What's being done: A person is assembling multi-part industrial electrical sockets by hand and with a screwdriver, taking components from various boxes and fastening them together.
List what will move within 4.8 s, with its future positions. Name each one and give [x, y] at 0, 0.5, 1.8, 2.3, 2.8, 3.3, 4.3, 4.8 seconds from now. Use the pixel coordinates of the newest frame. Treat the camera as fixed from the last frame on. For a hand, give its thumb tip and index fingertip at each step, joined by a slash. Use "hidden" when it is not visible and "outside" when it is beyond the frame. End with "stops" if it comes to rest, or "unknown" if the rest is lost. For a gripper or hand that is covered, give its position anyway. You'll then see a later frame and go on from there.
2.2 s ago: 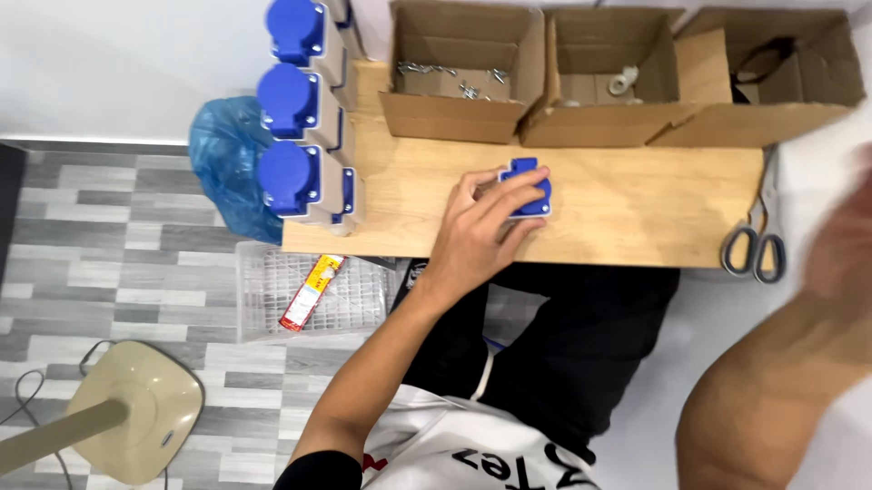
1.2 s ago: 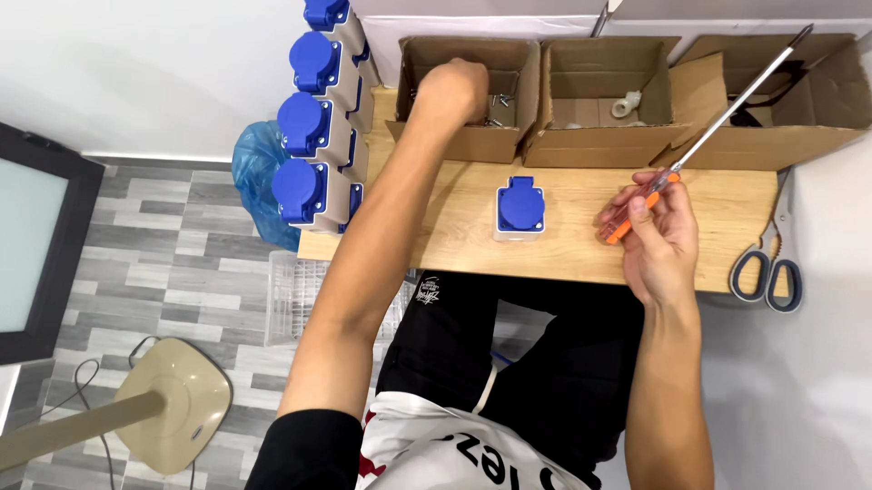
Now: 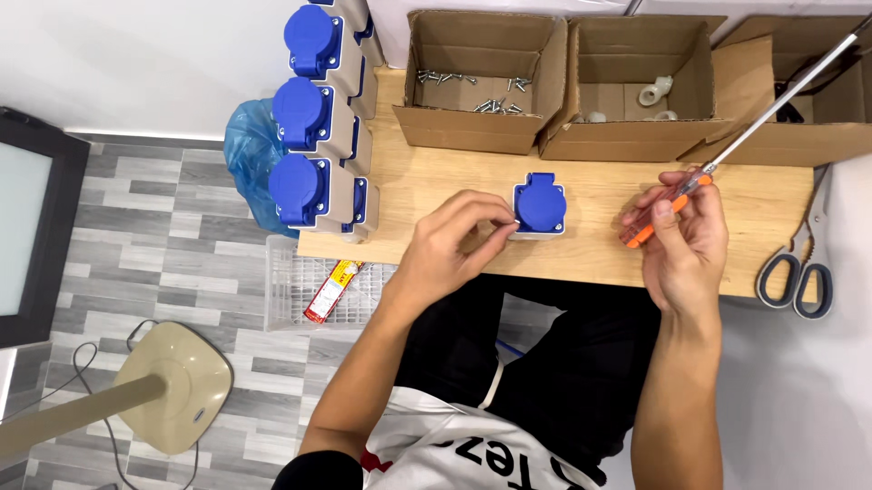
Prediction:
orange-handled screwdriver: [715, 162] [714, 164] [746, 277] [722, 276] [707, 277] [607, 256] [574, 220] [585, 213]
small silver screw: [516, 223] hidden [532, 232] [531, 233] [538, 232] [510, 239] stops
left hand: [514, 230]/[512, 219] [519, 234]/[522, 226] [532, 243]/[527, 237] [529, 243]/[527, 236] [528, 241]/[529, 236] [530, 241]/[529, 234] [533, 241]/[531, 228] [539, 243]/[542, 205]
right hand: [659, 203]/[666, 182] [658, 205]/[666, 183] [866, 339]/[846, 284] [825, 307]/[806, 290] [808, 301]/[791, 287] [699, 290]/[701, 219] [621, 214]/[661, 169] [589, 216]/[662, 140]

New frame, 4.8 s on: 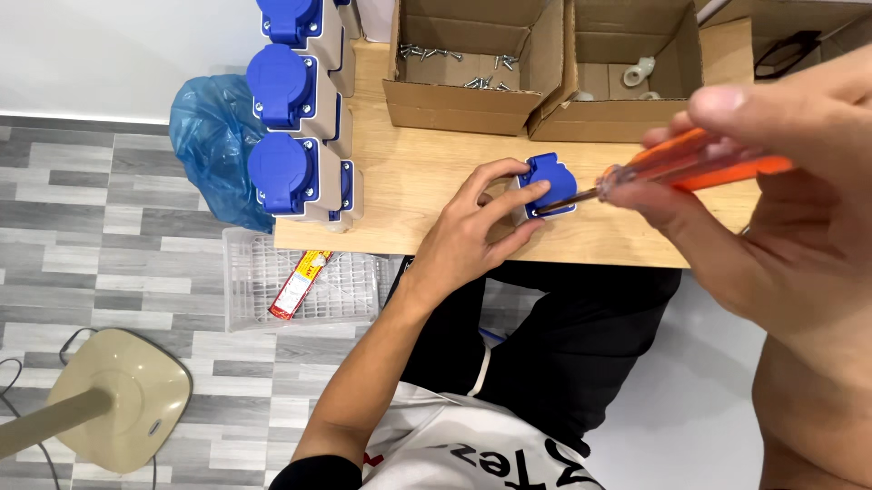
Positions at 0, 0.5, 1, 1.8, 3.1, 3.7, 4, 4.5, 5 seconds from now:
orange-handled screwdriver: [616, 185] [625, 184] [626, 174] [623, 172] [624, 172] [616, 178] [618, 175] [609, 186] [622, 210]
right hand: [615, 189]/[709, 104] [609, 191]/[732, 85] [632, 177]/[751, 52] [605, 167]/[736, 49] [622, 149]/[725, 40] [642, 169]/[726, 32] [631, 150]/[722, 35] [615, 185]/[721, 53] [637, 205]/[749, 120]

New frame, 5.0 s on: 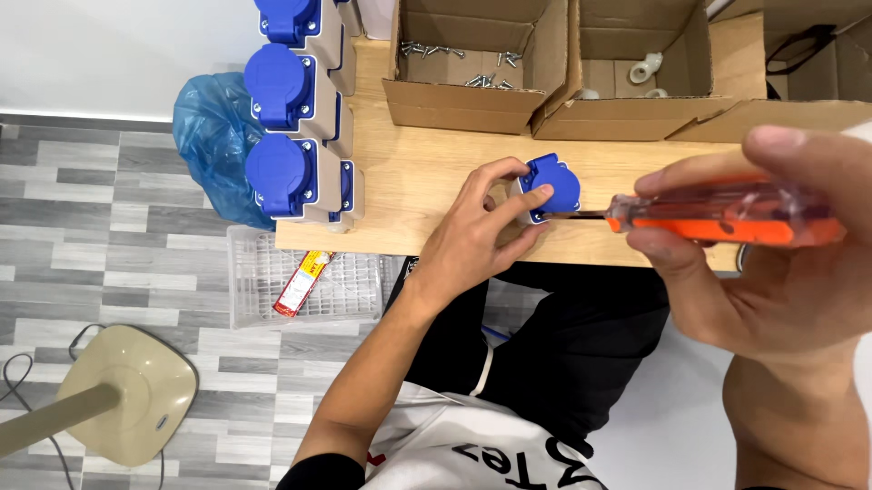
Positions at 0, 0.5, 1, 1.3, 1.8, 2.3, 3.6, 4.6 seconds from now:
orange-handled screwdriver: [627, 214] [646, 202] [617, 216] [673, 182] [794, 189] [686, 250] [683, 250] [684, 238]
small silver screw: [538, 216] [550, 215] [546, 218] [550, 219] [541, 218] hidden [584, 172] [584, 172]
left hand: [546, 225]/[548, 190] [548, 228]/[548, 194] [550, 232]/[549, 190] [552, 232]/[551, 192] [553, 233]/[551, 193] [537, 222]/[561, 170] [456, 76]/[459, 62] [556, 201]/[567, 189]
right hand: [642, 208]/[760, 121] [684, 195]/[754, 119] [612, 222]/[608, 192] [729, 155]/[738, 124] outside/[839, 116] [694, 176]/[647, 187] [696, 178]/[648, 174] [700, 173]/[652, 179]

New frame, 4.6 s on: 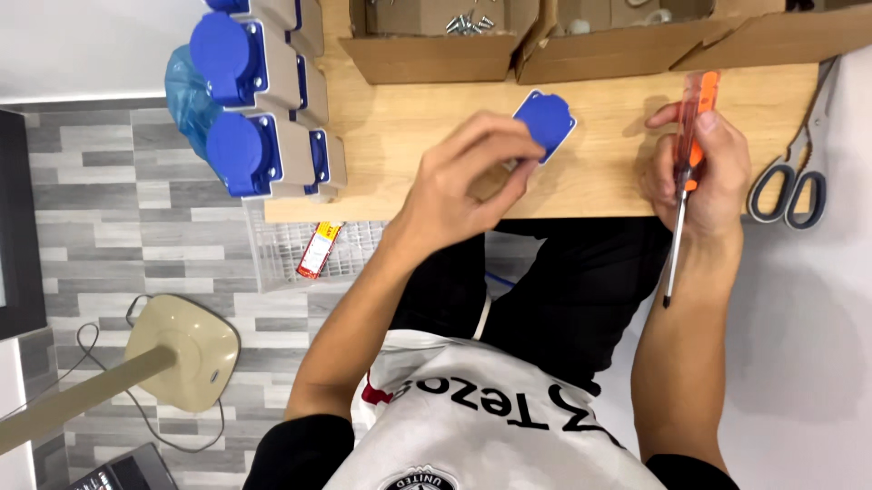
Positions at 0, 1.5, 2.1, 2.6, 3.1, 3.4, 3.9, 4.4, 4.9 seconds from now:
orange-handled screwdriver: [684, 188] [705, 203] [746, 212] [731, 205] [700, 196] [683, 135] [675, 132] [645, 129] [631, 138]
small silver screw: [535, 161] [541, 153] [540, 157] [542, 164] [543, 149] [541, 144] [540, 151] [536, 142] [534, 146]
left hand: [533, 162]/[542, 150] [540, 160]/[537, 132] stops
right hand: [702, 114]/[651, 124] [800, 152]/[736, 147] outside/[830, 216] [854, 242]/[813, 201] [775, 233]/[809, 182] [748, 150]/[778, 56] [741, 117]/[751, 82] [731, 138]/[780, 38] [716, 150]/[701, 66]

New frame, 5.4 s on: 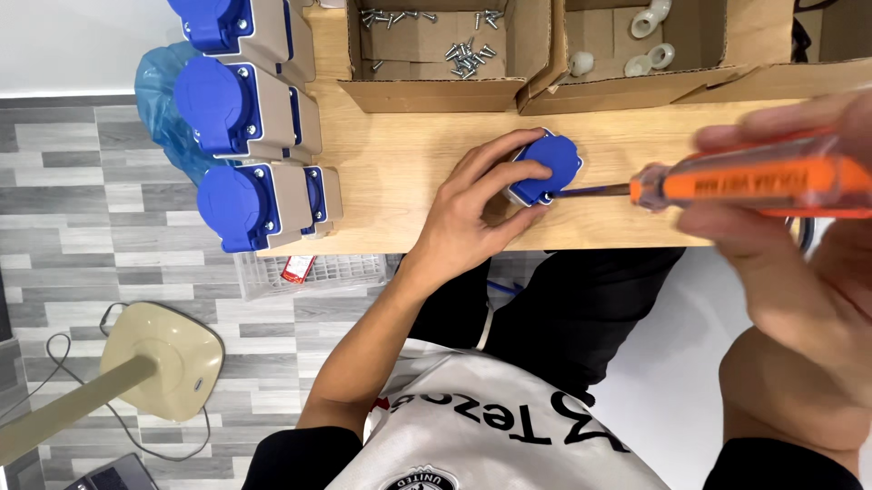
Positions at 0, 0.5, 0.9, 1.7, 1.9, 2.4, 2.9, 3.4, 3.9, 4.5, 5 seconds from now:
orange-handled screwdriver: [651, 188] [658, 186] [654, 196] [650, 190] [643, 183] [630, 195] [638, 199] [637, 193] [640, 204] [687, 181] [825, 178]
right hand: [676, 182]/[746, 151] [663, 183]/[797, 123] [652, 182]/[757, 190] [641, 183]/[776, 119] [677, 194]/[748, 138] [647, 194]/[799, 104] [633, 200]/[713, 170] [626, 208]/[819, 98] [669, 207]/[780, 134] [774, 172]/[687, 173] outside

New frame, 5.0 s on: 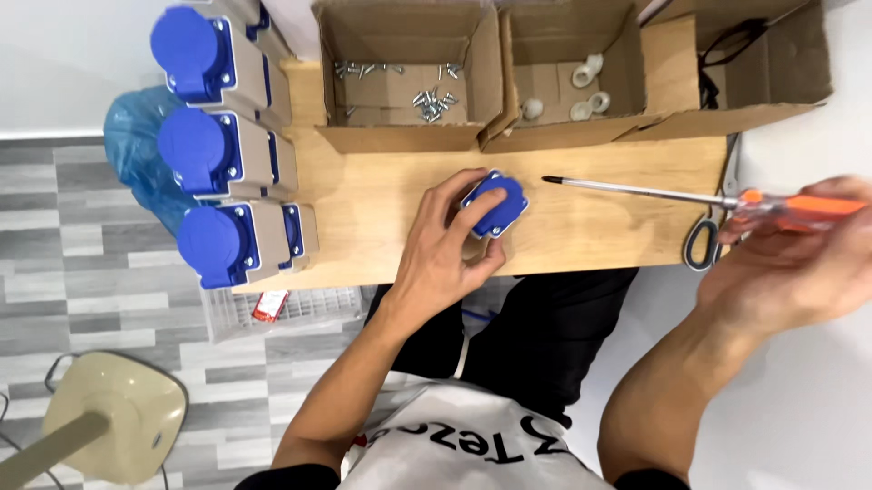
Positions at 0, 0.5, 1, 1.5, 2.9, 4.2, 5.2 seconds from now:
blue-lidded white industrial socket: [493, 206] [491, 208] [475, 220] [478, 227] [486, 224] [488, 231] [488, 234]
orange-handled screwdriver: [736, 204] [610, 193] [558, 191] [553, 183] stops
white plastic cable gland: hidden hidden hidden hidden [566, 227] [519, 229] [508, 221]
left hand: [496, 236]/[502, 191] [483, 250]/[500, 189] [484, 258]/[499, 194] [493, 256]/[487, 195] [500, 245]/[486, 194] [510, 251]/[507, 205] [512, 254]/[504, 205]
right hand: [856, 211]/[826, 196] [651, 209]/[695, 211] [580, 207]/[597, 194] [588, 77]/[581, 58] [544, 234]/[555, 211] [523, 232]/[518, 228] [500, 226]/[515, 222]

